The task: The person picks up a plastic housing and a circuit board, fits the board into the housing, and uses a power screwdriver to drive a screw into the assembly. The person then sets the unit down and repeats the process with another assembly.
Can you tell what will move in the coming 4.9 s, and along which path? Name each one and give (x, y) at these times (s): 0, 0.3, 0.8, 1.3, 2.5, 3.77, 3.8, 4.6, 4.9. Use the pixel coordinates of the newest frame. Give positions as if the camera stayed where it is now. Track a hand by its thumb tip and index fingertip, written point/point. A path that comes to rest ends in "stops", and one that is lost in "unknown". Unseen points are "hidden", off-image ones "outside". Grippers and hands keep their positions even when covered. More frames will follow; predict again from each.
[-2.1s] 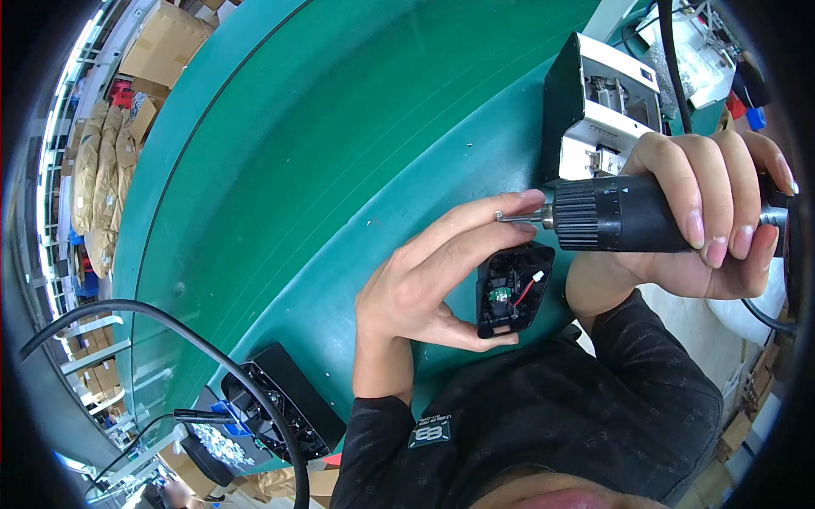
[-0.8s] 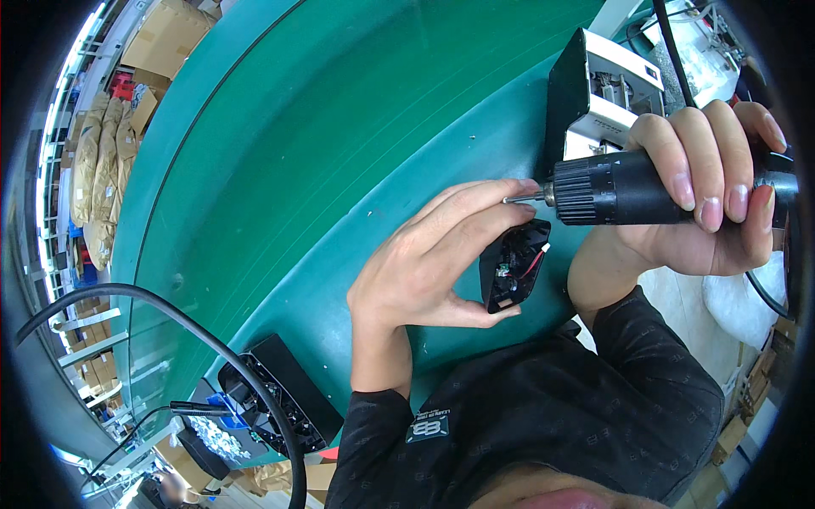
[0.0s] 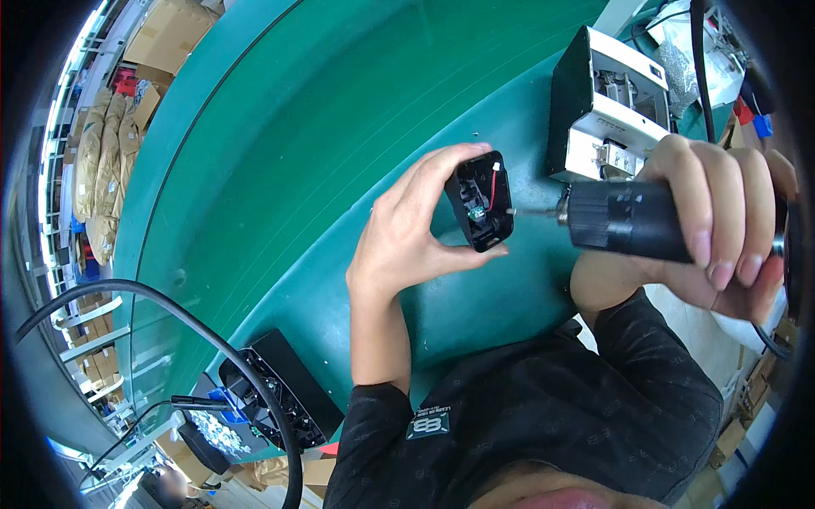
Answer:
black power screwdriver: (675, 223) (644, 221) (637, 219) (632, 221) (715, 167) (683, 129) (690, 134) (653, 226) (640, 218)
black plastic housing with circuit board: (480, 201) (476, 198) (475, 201) (477, 203) (436, 163) (455, 184) stops
left hand: (496, 251)/(485, 150) (500, 244)/(475, 141) (503, 249)/(475, 144) (504, 249)/(479, 147) (486, 213)/(409, 118) (495, 237)/(434, 120) (495, 235)/(433, 121) (483, 205)/(429, 123) (488, 209)/(427, 123)

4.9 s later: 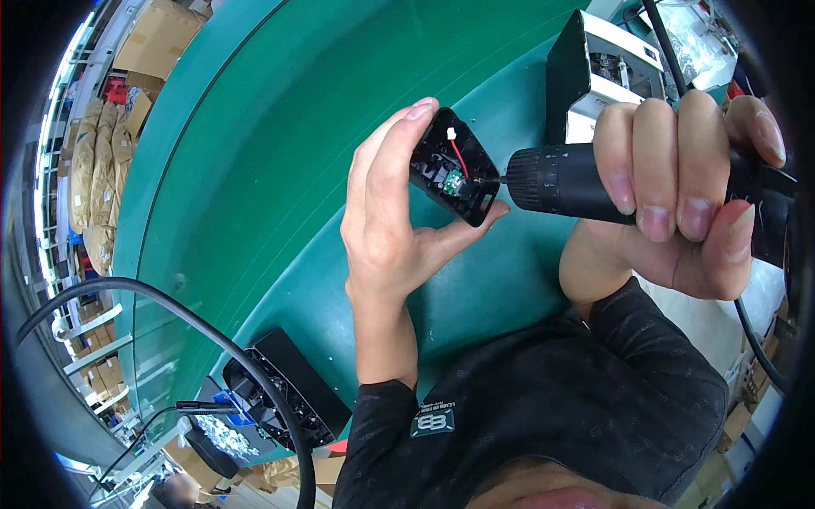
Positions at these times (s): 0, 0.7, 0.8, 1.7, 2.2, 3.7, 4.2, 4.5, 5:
black power screwdriver: (652, 187) (643, 199) (647, 209) (727, 205) (765, 215) (672, 123) (681, 134) (755, 196) (771, 208)
black plastic housing with circuit board: (455, 168) (456, 173) (457, 181) (304, 341) (256, 404) hidden hidden hidden hidden
left hand: (490, 192)/(426, 104) (496, 186)/(418, 111) (500, 191)/(417, 116) (339, 335)/(272, 337) (266, 391)/(233, 406) (544, 277)/(546, 262) (553, 283)/(553, 274) (545, 285)/(545, 282) (574, 144)/(579, 136)

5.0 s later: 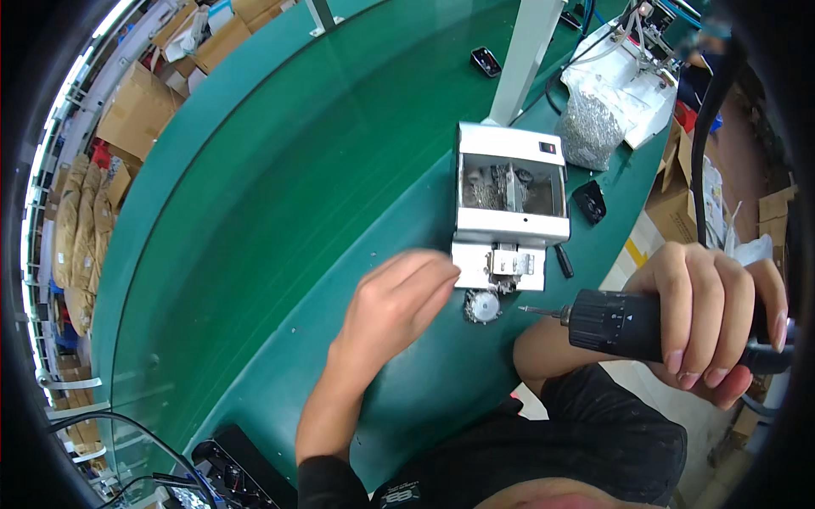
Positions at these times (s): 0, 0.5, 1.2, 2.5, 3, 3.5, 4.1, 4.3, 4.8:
black power screwdriver: (675, 330) (697, 266) (676, 188) (668, 334) (627, 366) (575, 389) (572, 365) (574, 365) (615, 412)
black plastic housing with circuit board: (485, 61) (485, 61) (479, 72) (353, 258) (360, 309) (397, 337) (401, 345) (401, 351) (424, 363)
left hand: (450, 280)/(453, 273) (523, 165)/(525, 152) (473, 95)/(477, 75) (379, 281)/(333, 233) (393, 332)/(342, 254) (421, 343)/(386, 283) (422, 350)/(397, 297) (428, 372)/(392, 294) (443, 368)/(414, 303)
right hand: (720, 401)/(767, 339) (718, 337)/(754, 269) (710, 228)/(723, 167) (641, 372)/(701, 283) (672, 432)/(710, 391) (634, 457)/(710, 406) (638, 432)/(699, 380) (636, 435)/(689, 396) (636, 447)/(692, 431)

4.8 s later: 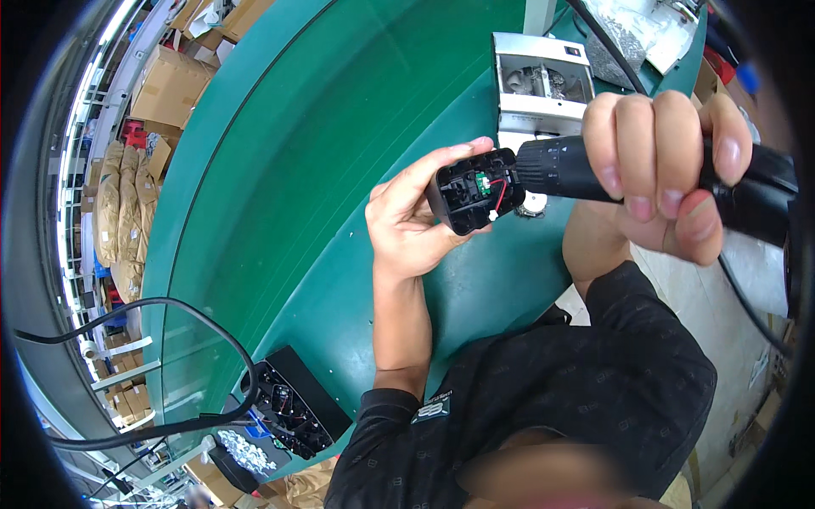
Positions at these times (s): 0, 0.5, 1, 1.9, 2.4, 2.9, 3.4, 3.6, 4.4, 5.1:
black power screwdriver: (656, 176) (653, 173) (611, 123) (573, 85) (579, 187) (500, 326) (517, 318) (520, 318) (524, 331) (511, 318)
black plastic housing with circuit board: (478, 191) (408, 338) (417, 355) (417, 357) (419, 330) (443, 309) (460, 310) (466, 309) (466, 307) (466, 318)
left hand: (496, 222)/(465, 143) (425, 353)/(388, 324) (429, 363)/(395, 348) (428, 366)/(396, 350) (438, 346)/(397, 315) (465, 322)/(418, 290) (477, 320)/(436, 289) (484, 322)/(446, 284) (484, 322)/(448, 286) (479, 324)/(451, 300)
right hand: (693, 235)/(734, 183) (680, 193)/(685, 78) (577, 115)/(585, 80) (542, 84)/(537, 52) (614, 168)/(577, 105) (555, 352)/(519, 310) (556, 322)/(535, 287) (548, 327)/(548, 298) (566, 346)/(546, 312) (560, 345)/(528, 301)

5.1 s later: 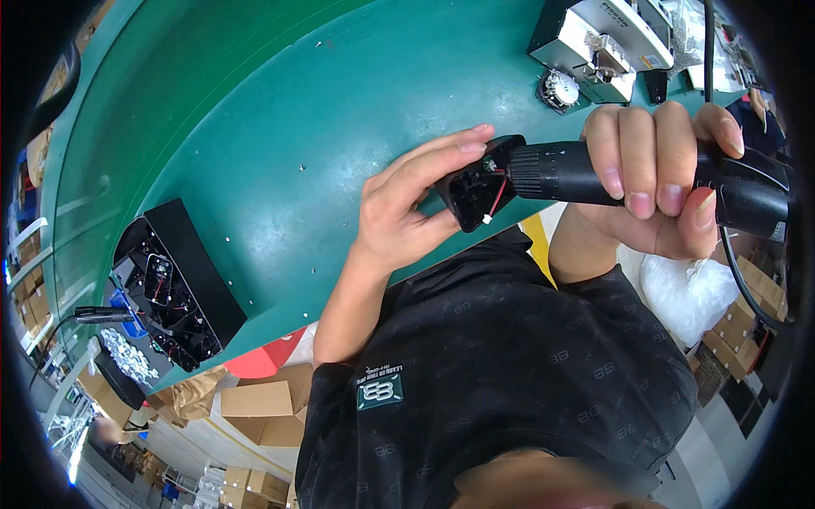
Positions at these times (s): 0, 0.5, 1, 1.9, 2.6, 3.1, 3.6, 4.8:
black power screwdriver: (649, 177) (638, 155) (634, 163) (641, 215) (623, 152) (613, 139) (641, 142) (648, 160)
black plastic housing with circuit board: (483, 183) (471, 183) (469, 180) (458, 188) (448, 176) (450, 177) (460, 166) (494, 220)
left hand: (487, 199)/(479, 147) (474, 200)/(467, 145) (472, 195)/(467, 146) (467, 204)/(450, 153) (460, 192)/(442, 140) (461, 192)/(443, 141) (465, 187)/(453, 133) (470, 221)/(497, 182)
right hand: (697, 235)/(735, 152) (693, 200)/(725, 118) (742, 260)/(742, 128) (693, 379)/(703, 293) (748, 234)/(765, 181) (755, 231)/(752, 154) unknown

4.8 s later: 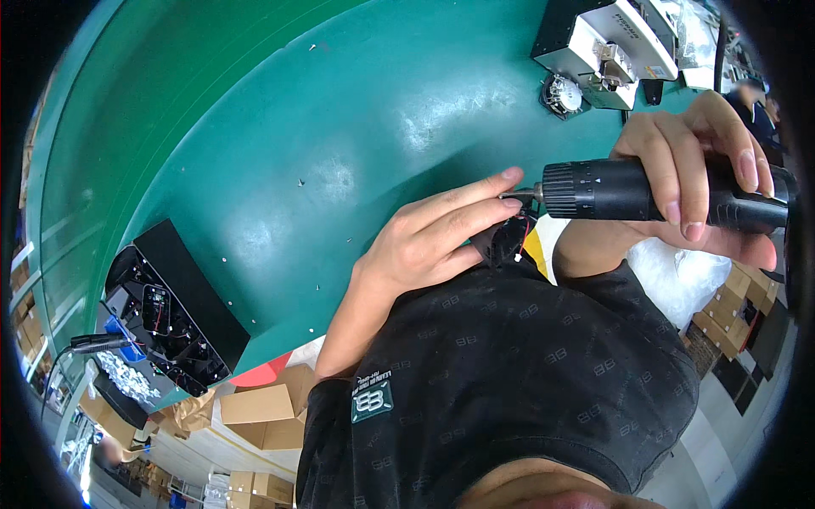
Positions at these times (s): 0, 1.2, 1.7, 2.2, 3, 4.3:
black power screwdriver: (662, 191) (664, 184) (640, 183) (632, 178) (621, 159) (569, 125)
black plastic housing with circuit board: (506, 235) (507, 252) (457, 185) (457, 183) (462, 176) (112, 306)
left hand: (479, 235)/(511, 200) (485, 249)/(511, 215) (461, 201)/(441, 143) (461, 204)/(445, 142) (468, 201)/(457, 144) (119, 313)/(114, 323)
right hand: (751, 286)/(757, 222) (762, 247)/(756, 211) (733, 283)/(736, 203) (722, 279)/(720, 191) (697, 235)/(674, 168) (513, 112)/(548, 78)

